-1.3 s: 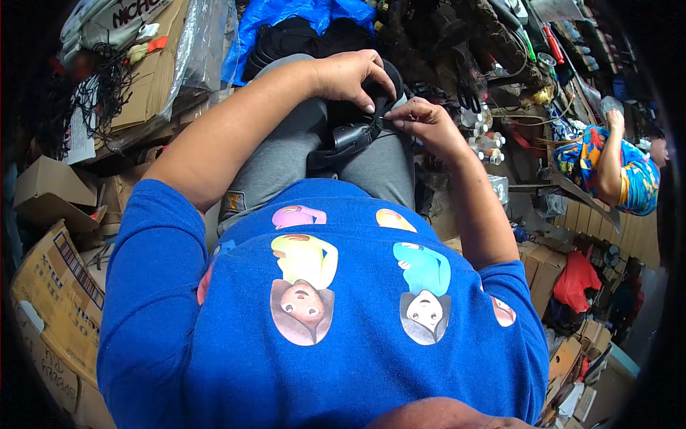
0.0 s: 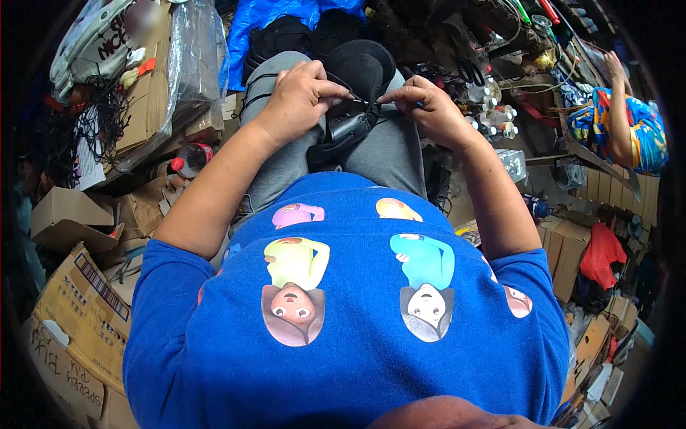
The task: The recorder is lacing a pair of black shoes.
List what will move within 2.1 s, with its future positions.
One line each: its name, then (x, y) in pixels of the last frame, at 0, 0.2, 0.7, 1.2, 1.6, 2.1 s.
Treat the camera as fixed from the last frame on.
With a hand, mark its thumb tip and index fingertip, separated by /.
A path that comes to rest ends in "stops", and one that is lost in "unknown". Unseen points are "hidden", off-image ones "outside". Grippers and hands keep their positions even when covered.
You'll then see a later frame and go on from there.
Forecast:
black shoelace: (371, 104) (370, 104) (370, 105) (369, 99) (388, 112) (371, 99)
left hand: (332, 103)/(346, 98) (339, 102)/(352, 98) (337, 107)/(347, 94) (341, 100)/(339, 91) (348, 95)/(353, 94) (339, 98)/(350, 93)
right hand: (418, 114)/(383, 101) (410, 114)/(380, 102) (385, 117)/(377, 98) (389, 100)/(393, 98) (415, 121)/(417, 122) (390, 106)/(388, 101)

